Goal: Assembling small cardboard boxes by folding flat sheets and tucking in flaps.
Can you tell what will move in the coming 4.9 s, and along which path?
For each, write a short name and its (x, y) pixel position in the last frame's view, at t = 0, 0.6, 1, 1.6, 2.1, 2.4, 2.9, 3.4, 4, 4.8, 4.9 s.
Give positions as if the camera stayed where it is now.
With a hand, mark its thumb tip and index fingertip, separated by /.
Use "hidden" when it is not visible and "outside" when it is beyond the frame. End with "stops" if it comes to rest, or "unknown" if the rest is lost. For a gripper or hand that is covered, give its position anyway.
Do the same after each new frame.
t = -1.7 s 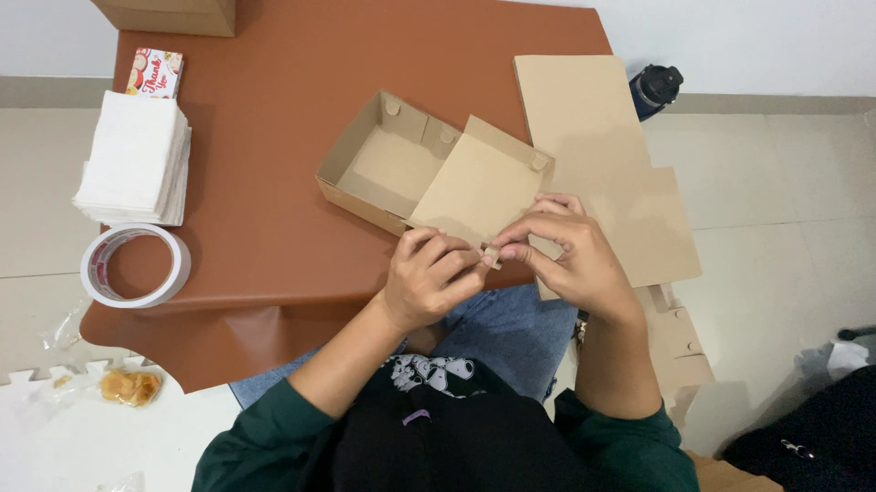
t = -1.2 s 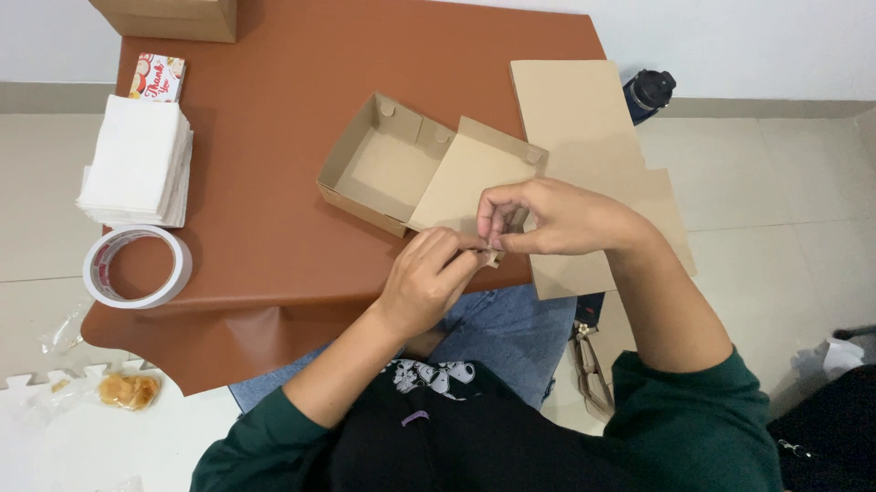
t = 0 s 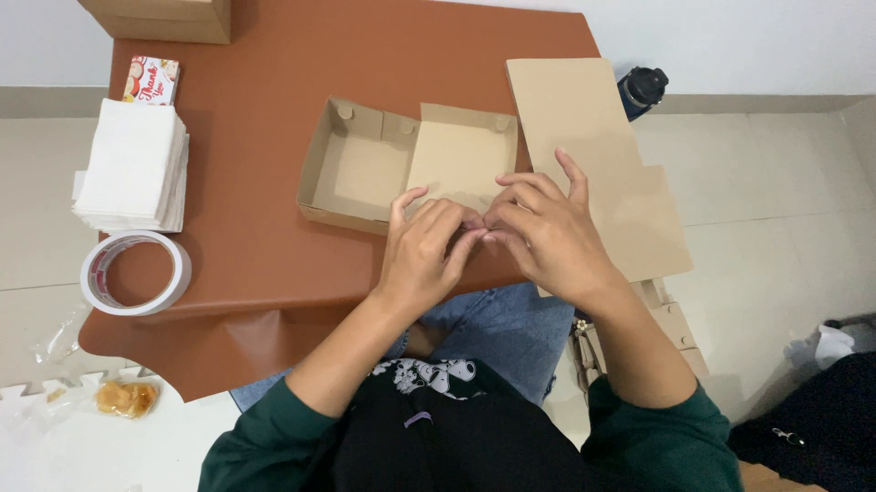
brown cardboard box with hinged lid: (408, 171) (395, 160) (382, 147) (388, 152) (390, 141) stops
white paper napkin: (127, 160) (127, 160) (127, 160) (127, 160) (127, 160) (127, 160) (111, 159) (169, 233) (372, 187) (400, 192) (398, 194)
left hand: (483, 234)/(479, 230) (353, 262)/(366, 259) (409, 250)/(423, 245) (353, 244)/(352, 220) (129, 245)/(98, 214) (119, 246)/(97, 219) (111, 239)/(88, 215) (132, 249)/(108, 197) (322, 200)/(305, 204) (343, 198)/(363, 179) (340, 200)/(361, 182)
right hand: (488, 233)/(488, 229) (509, 124)/(501, 130) (426, 206)/(443, 142) (443, 198)/(432, 160) (158, 218)/(130, 209) (142, 211)/(134, 199) (129, 197)/(130, 198) (228, 216)/(221, 217) (449, 194)/(429, 185) (419, 207)/(428, 205) (420, 211)/(428, 205)

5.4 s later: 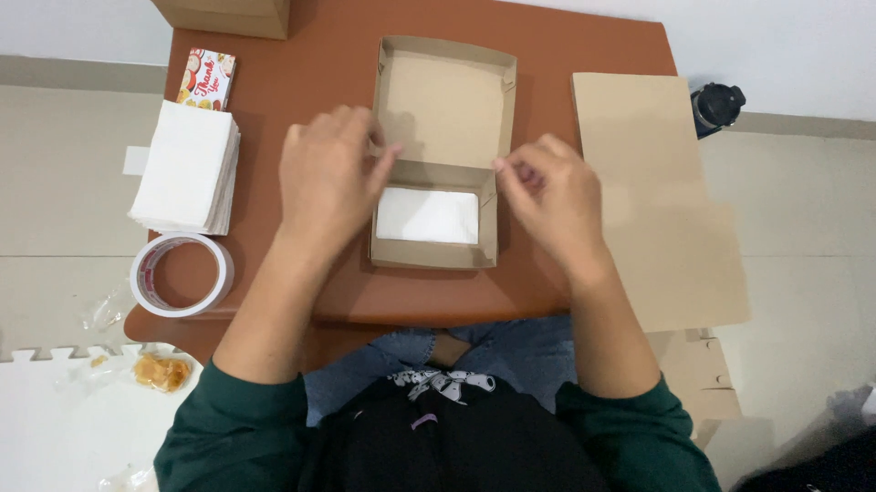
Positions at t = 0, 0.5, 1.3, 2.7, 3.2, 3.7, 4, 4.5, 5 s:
brown cardboard box with hinged lid: (441, 161) (436, 162) (441, 199) (433, 214) (433, 215) (431, 203) (396, 128) (349, 14) outside
left hand: (392, 153)/(376, 146) (362, 137)/(361, 130) (351, 184)/(364, 158) (393, 275)/(388, 249) (380, 247)/(374, 192) (387, 250)/(378, 229) (339, 160)/(335, 164) (296, 52)/(293, 43) (283, 14)/(281, 7)
right hand: (501, 168)/(506, 175) (503, 140)/(513, 122) (516, 182)/(507, 149) (477, 272)/(485, 241) (491, 245)/(485, 206) (481, 254)/(484, 234) (447, 177)/(443, 162) (403, 55)/(397, 46) (392, 18)/(384, 9)

